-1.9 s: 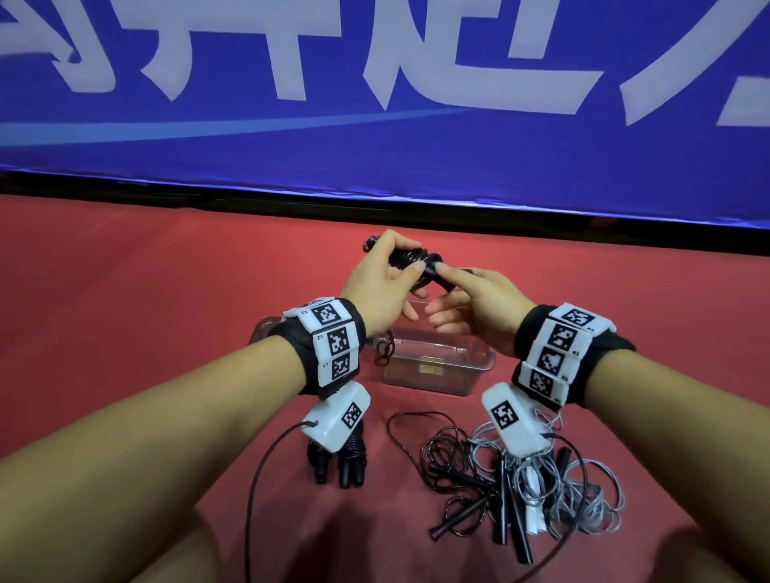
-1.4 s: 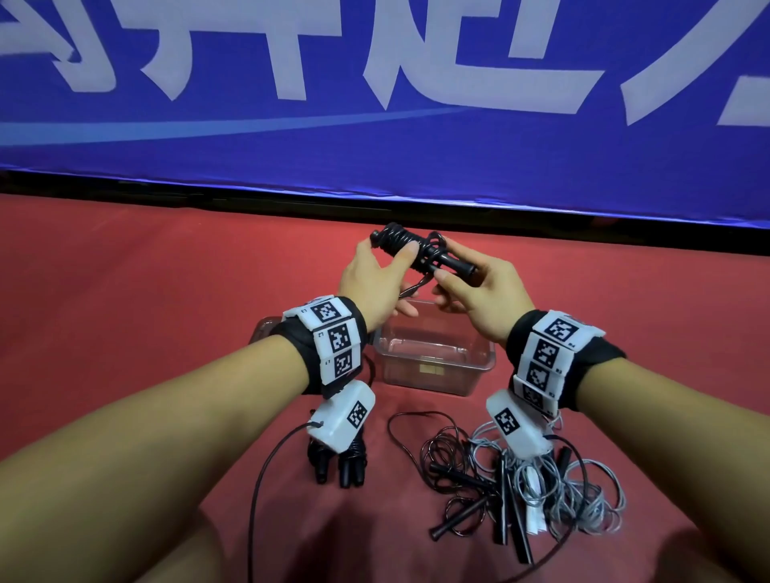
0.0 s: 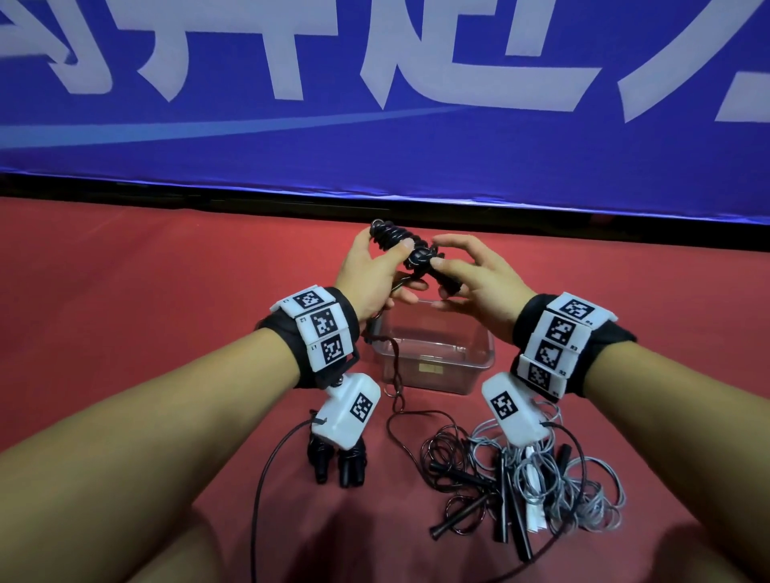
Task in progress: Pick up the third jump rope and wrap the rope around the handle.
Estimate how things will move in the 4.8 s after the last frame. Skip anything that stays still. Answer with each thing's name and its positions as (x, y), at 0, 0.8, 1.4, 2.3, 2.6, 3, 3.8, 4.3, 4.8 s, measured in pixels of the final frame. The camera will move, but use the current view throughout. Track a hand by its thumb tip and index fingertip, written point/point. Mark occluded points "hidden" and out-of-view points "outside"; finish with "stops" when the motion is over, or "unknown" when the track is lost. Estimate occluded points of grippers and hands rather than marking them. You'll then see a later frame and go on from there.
black jump rope: (415, 254) (424, 248) (418, 264) (418, 257) (427, 265) (423, 264) (429, 267) (433, 259) (433, 260)
left hand: (409, 241)/(389, 228) (416, 246)/(367, 221) (415, 246)/(386, 224) (413, 244)/(395, 248) (421, 247)/(406, 241) (416, 256)/(367, 222) (418, 249)/(413, 217) (420, 268)/(398, 227) (411, 246)/(410, 225)
right hand: (433, 257)/(428, 243) (431, 265)/(425, 246) (436, 248)/(417, 273) (420, 277)/(435, 250) (445, 246)/(430, 277) (436, 258)/(440, 258) (444, 246)/(427, 283) (446, 259)/(450, 256) (428, 285)/(446, 254)

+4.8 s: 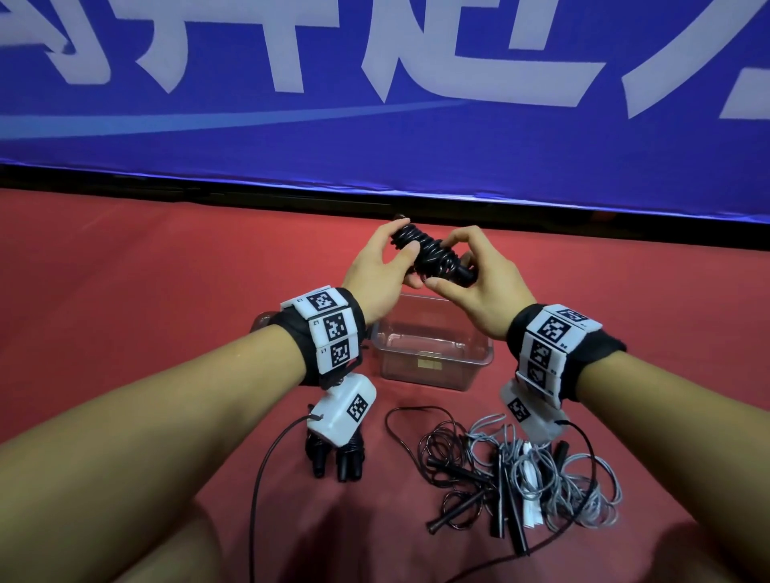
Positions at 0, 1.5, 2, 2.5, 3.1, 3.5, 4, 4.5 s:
black jump rope: (433, 255) (428, 263) (420, 270) (419, 270) (430, 266) (431, 273) (437, 261) (431, 255)
left hand: (411, 241)/(410, 219) (412, 251)/(417, 236) (411, 258)/(425, 240) (419, 256)/(426, 246) (417, 254)/(427, 237) (421, 256)/(435, 240) (430, 288)/(413, 252) (429, 253)/(421, 255)
right hand: (428, 280)/(446, 249) (436, 251)/(435, 262) (429, 277)/(431, 263) (429, 266)/(419, 277) (430, 284)/(436, 254) (442, 250)/(422, 290) (448, 253)/(446, 255) (439, 257)/(444, 252)

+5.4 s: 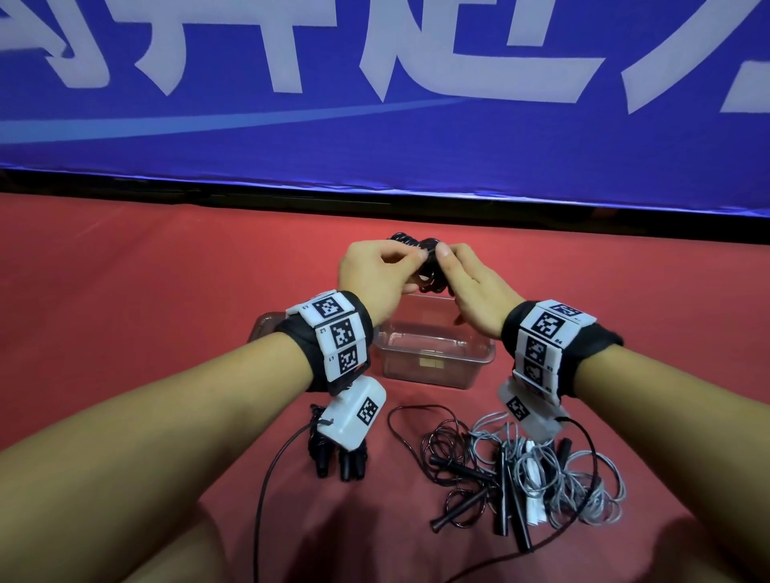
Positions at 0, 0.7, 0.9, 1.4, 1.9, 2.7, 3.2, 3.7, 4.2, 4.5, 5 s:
black jump rope: (430, 262) (424, 274) (424, 273) (433, 276) (437, 279) (438, 296) (416, 294) (417, 291) (389, 294) (344, 362) (286, 412)
left hand: (421, 250)/(428, 254) (417, 264)/(409, 271) (414, 268)/(413, 274) (432, 277)/(422, 275) (435, 266)/(426, 270) (426, 284)/(427, 282) (390, 265)/(397, 261) (397, 259)/(386, 250) (389, 264)/(364, 249) (347, 333)/(323, 336) (301, 408)/(276, 410)
right hand: (439, 243)/(433, 261) (438, 264)/(433, 261) (434, 263)/(432, 257) (430, 262)/(443, 268) (434, 254)/(445, 271) (446, 258)/(454, 289) (426, 272)/(440, 285) (439, 261)/(445, 292) (398, 297)/(395, 289) (344, 366)/(346, 368) (314, 401)/(312, 410)

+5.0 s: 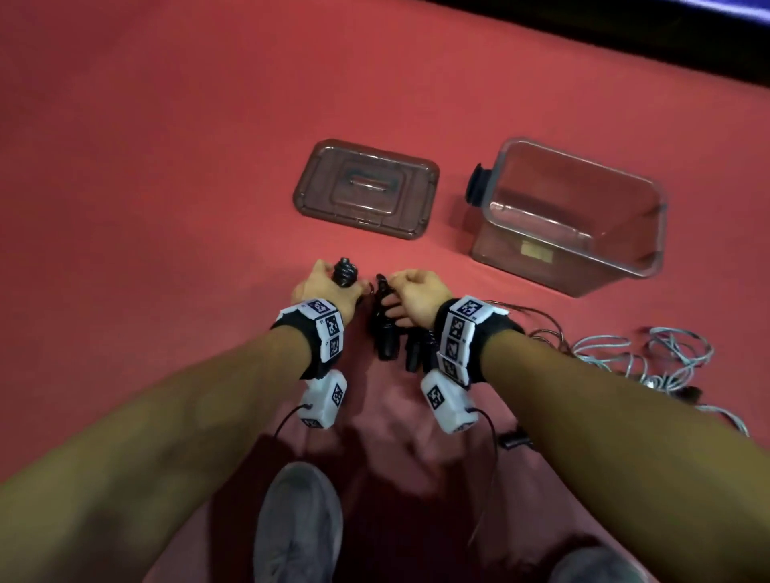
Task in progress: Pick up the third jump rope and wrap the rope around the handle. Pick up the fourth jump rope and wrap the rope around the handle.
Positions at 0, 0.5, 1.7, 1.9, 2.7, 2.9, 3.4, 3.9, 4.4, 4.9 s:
black jump rope: (345, 274) (337, 300) (339, 315) stops
black jump rope with dark brown cord: (541, 334) (541, 334) (540, 404) (537, 399) (557, 376) (562, 367) (581, 299) (738, 204) outside outside
left hand: (369, 278)/(336, 272) (416, 281)/(408, 262) (520, 375)/(535, 358) (518, 334)/(527, 332) (536, 402)/(534, 399) (537, 373)/(523, 362) (531, 291)/(545, 263) (634, 131)/(664, 47) outside outside
right hand: (390, 274)/(385, 285) (437, 293)/(432, 299) (545, 417)/(550, 393) (529, 398)/(535, 397) (586, 333)/(584, 328) (594, 310)/(589, 312) (584, 262)/(582, 265) (726, 127)/(728, 137) (746, 123)/(706, 97) (750, 130)/(722, 144)

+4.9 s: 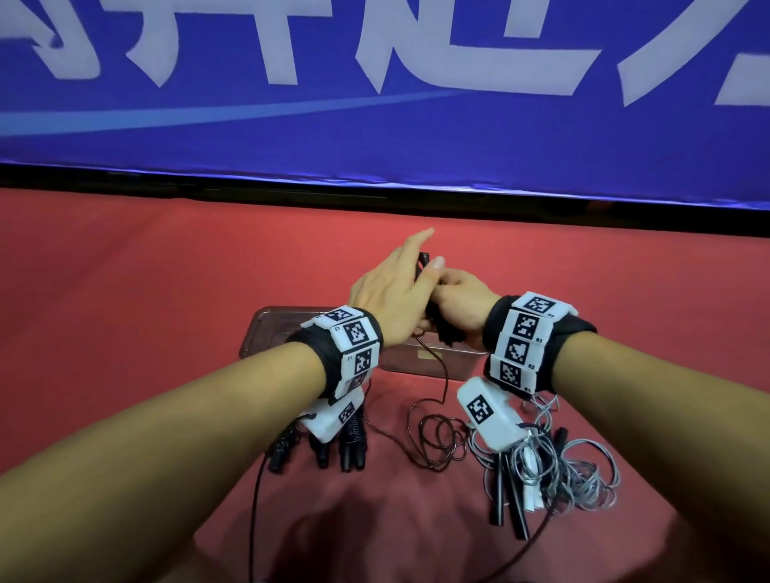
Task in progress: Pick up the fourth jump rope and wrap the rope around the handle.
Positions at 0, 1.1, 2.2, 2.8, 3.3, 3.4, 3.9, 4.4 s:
black jump rope with dark brown cord: (436, 307) (435, 253) (430, 264) (430, 268) (438, 245) (436, 254) (421, 264) (429, 252)
left hand: (435, 260)/(433, 227) (431, 232)/(428, 275) (421, 234)/(420, 259) (409, 234)/(413, 255) (415, 230)/(423, 261) (411, 222)/(421, 253) (398, 229)/(400, 243) (402, 226)/(412, 242)
right hand: (420, 285)/(412, 292) (432, 249)/(428, 222) (430, 264)/(414, 228) (422, 275)/(416, 240) (442, 256)/(425, 218) (438, 264)/(419, 223) (418, 271)/(426, 224) (430, 262)/(422, 224)

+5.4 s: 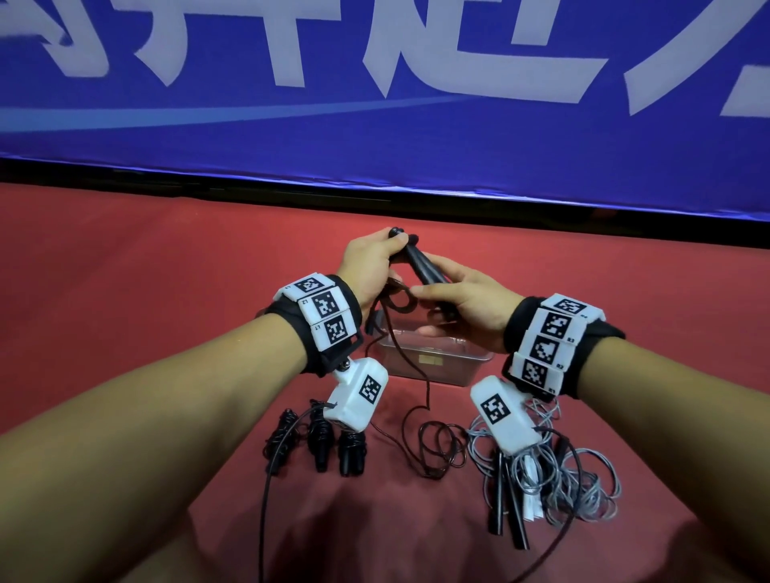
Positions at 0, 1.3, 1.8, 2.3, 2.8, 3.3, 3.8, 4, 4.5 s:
black jump rope with dark brown cord: (421, 267) (434, 260) (436, 253) (414, 263) (433, 255) (442, 252) (408, 256) (422, 258) (435, 255)
left hand: (401, 237)/(414, 242) (408, 234)/(418, 233) (414, 247)/(413, 241) (400, 237)/(409, 257) (405, 233)/(419, 249) (426, 227)/(405, 225) (391, 235)/(390, 237) (397, 231)/(399, 234) (403, 246)/(416, 231)
right hand: (409, 293)/(403, 255) (436, 261)/(421, 235) (439, 272)/(428, 216) (430, 267)/(420, 235) (435, 263)/(426, 240) (448, 266)/(435, 221) (423, 260)/(421, 244) (425, 265)/(411, 269) (438, 268)/(435, 238)

